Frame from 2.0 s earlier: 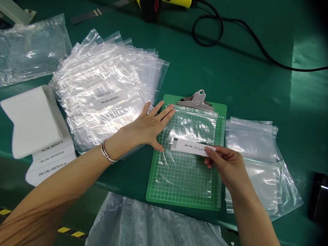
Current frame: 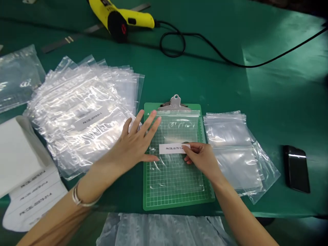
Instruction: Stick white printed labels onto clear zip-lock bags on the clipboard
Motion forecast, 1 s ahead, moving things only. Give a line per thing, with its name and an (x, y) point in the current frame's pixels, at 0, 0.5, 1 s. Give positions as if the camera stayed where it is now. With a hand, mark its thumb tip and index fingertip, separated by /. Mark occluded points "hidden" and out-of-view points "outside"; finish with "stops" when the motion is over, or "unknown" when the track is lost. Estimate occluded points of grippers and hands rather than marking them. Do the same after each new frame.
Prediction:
left hand: (157, 154)/(162, 119) (167, 169)/(172, 150) (166, 168)/(172, 151)
right hand: (182, 145)/(179, 147) (184, 145)/(181, 151) (200, 143)/(193, 147)

